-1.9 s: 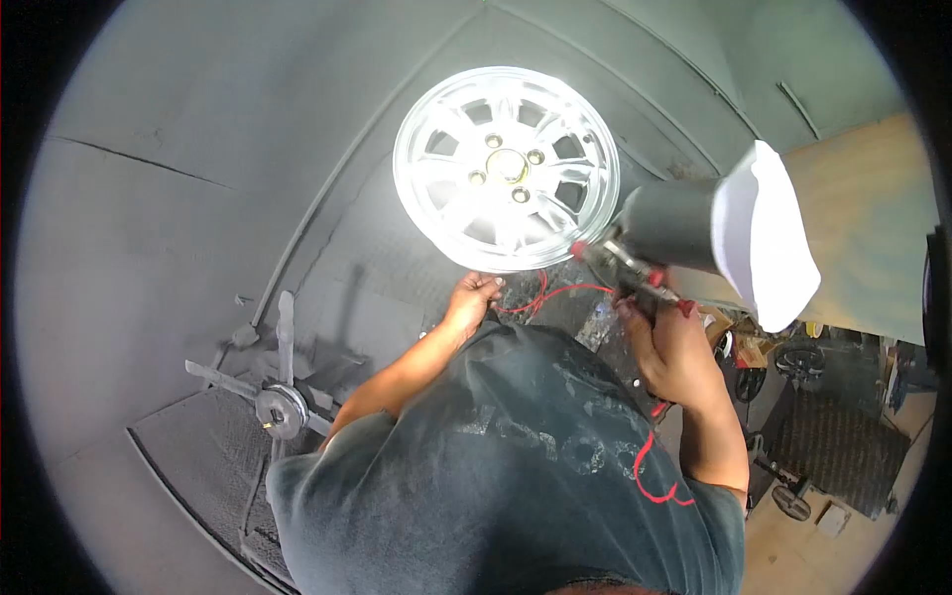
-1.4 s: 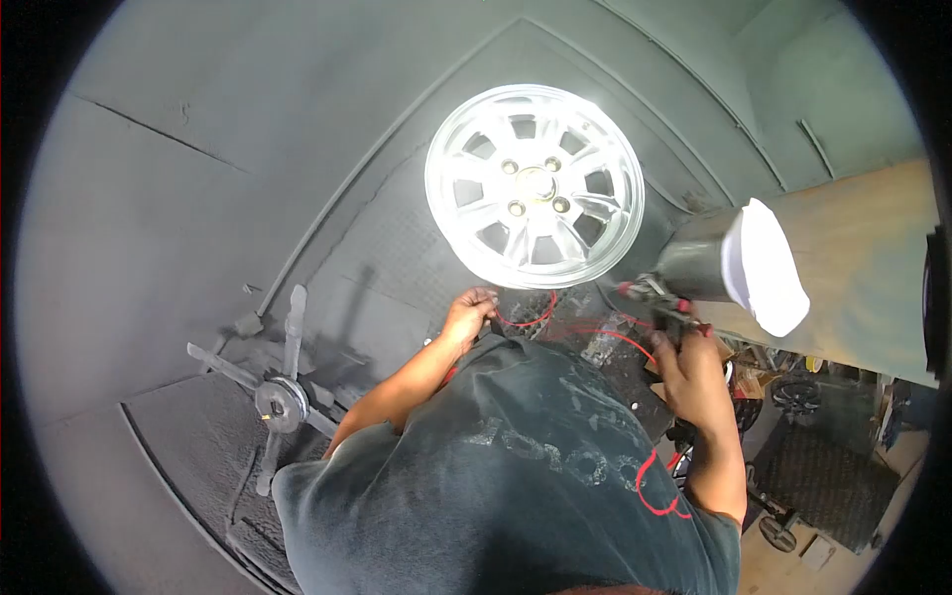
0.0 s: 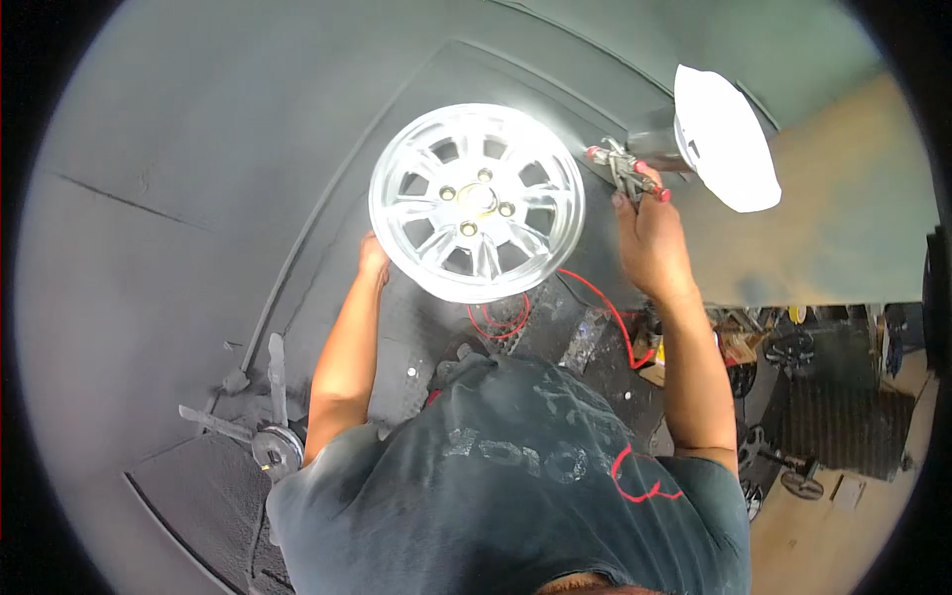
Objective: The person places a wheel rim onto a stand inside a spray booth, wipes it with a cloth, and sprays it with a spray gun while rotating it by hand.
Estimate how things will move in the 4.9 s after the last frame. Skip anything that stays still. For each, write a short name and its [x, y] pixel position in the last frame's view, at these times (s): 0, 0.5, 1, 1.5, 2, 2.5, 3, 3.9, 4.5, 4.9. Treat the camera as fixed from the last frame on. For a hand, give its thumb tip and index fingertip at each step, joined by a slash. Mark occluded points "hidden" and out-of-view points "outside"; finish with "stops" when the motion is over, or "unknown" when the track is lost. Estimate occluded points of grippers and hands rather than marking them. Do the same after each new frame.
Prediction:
spray gun with white-topped paint cup: [659, 161] [694, 264] [610, 280] [591, 205] [677, 247] [680, 223] [714, 256] [694, 314] [675, 331] [673, 313]
left hand: [392, 225]/[397, 223] [521, 357]/[522, 352] [500, 325]/[502, 322] [481, 307]/[487, 306] [454, 309]/[460, 308] [382, 216]/[390, 216] [387, 224]/[396, 219] [519, 383]/[515, 373] [500, 316]/[502, 303] [519, 346]/[521, 336]
right hand: [624, 202]/[632, 174] [673, 317]/[678, 294] [591, 344]/[589, 325] [549, 254]/[556, 265] [637, 283]/[639, 262] [636, 259]/[646, 242] [675, 285]/[677, 264] [669, 347]/[663, 343] [646, 358]/[642, 343] [649, 348]/[641, 336]

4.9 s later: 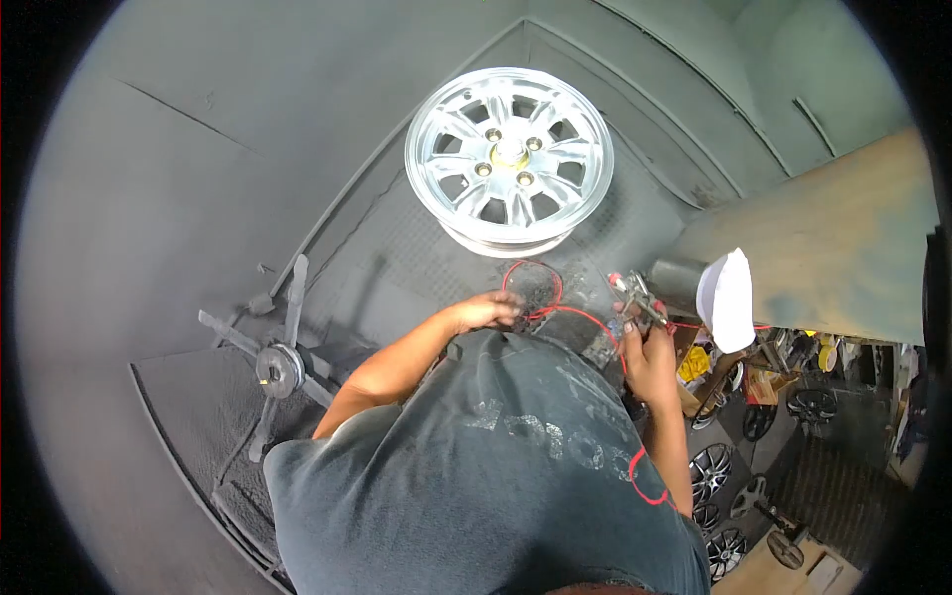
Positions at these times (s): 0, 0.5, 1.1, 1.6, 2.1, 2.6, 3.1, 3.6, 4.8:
silver alloy wheel rim: [509, 159] [499, 156] [489, 149] [492, 150] [492, 151] [497, 155] [490, 151] [495, 150] [472, 142]
spray gun with white-topped paint cup: [665, 296] [634, 202] [661, 231] [689, 215] [736, 229] [610, 226] [702, 227] [673, 296] [601, 177]
left hand: [514, 307]/[521, 300] [433, 221]/[442, 222] [457, 241]/[470, 246] [503, 330]/[512, 331] [487, 324]/[494, 326] [494, 309]/[500, 304] [479, 281]/[484, 279] [455, 249]/[463, 255] [462, 303]/[466, 299]
right hand: [631, 327]/[626, 313] [593, 270]/[593, 257] [630, 306]/[631, 286] [661, 264]/[658, 247] [698, 273]/[700, 265] [563, 288]/[561, 257] [659, 253]/[657, 248] [637, 339]/[636, 318] [566, 236]/[569, 210]

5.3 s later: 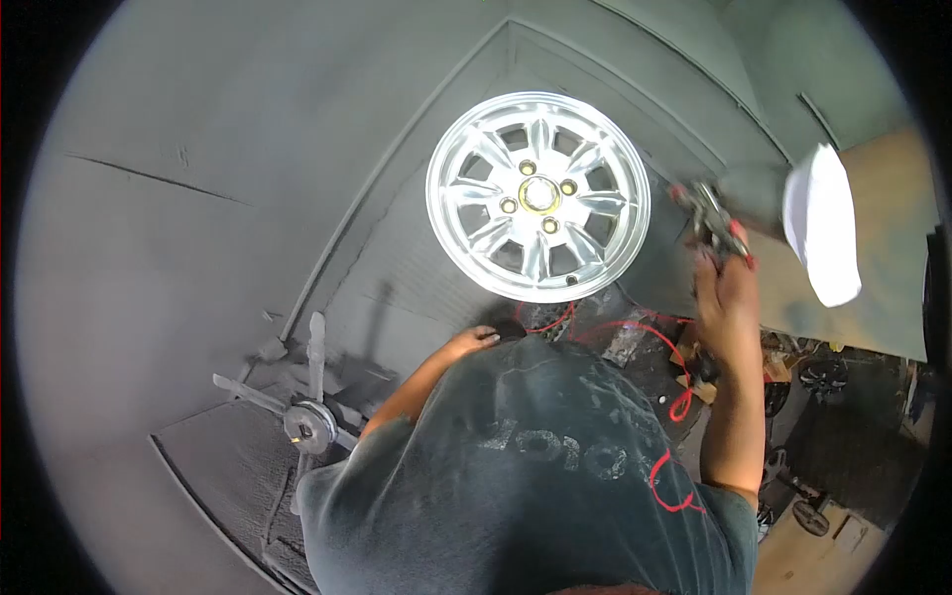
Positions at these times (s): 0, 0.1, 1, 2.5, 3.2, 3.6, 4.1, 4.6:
silver alloy wheel rim: [538, 196] [538, 196] [538, 196] [543, 203] [566, 194] [548, 192] [538, 193] [538, 193]
spray gun with white-topped paint cup: [739, 214] [707, 186] [669, 159] [744, 314] [710, 280] [677, 281] [757, 275] [710, 317]
left hand: [497, 337]/[494, 333] [496, 333]/[493, 326] [479, 339]/[478, 335] [579, 357]/[582, 357] [546, 309]/[549, 297] [543, 314]/[553, 301] [512, 329]/[515, 317] [550, 345]/[547, 333]
right hand: [702, 254]/[700, 247] [678, 230]/[678, 225] [638, 207]/[637, 204] [713, 353]/[717, 342] [679, 346]/[675, 344] [655, 355]/[644, 342] [722, 290]/[720, 282] [688, 341]/[687, 341]

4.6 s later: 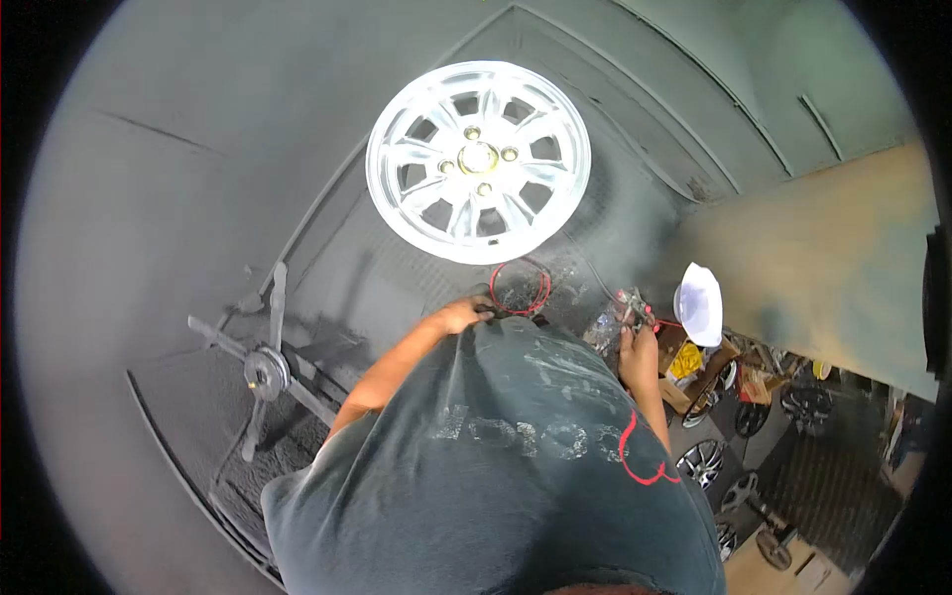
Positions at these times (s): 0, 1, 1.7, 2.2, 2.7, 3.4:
spray gun with white-topped paint cup: [656, 308] [672, 139] [675, 353] [680, 305] [371, 554] outside
left hand: [487, 317]/[488, 306] [510, 463]/[502, 462] [531, 511]/[528, 507] [572, 546]/[571, 544] [606, 541]/[605, 536] [617, 515]/[621, 507]
right hand: [628, 331]/[628, 331] [648, 205]/[650, 189] [649, 390]/[657, 379] [618, 343]/[632, 322] [398, 555]/[390, 549] outside

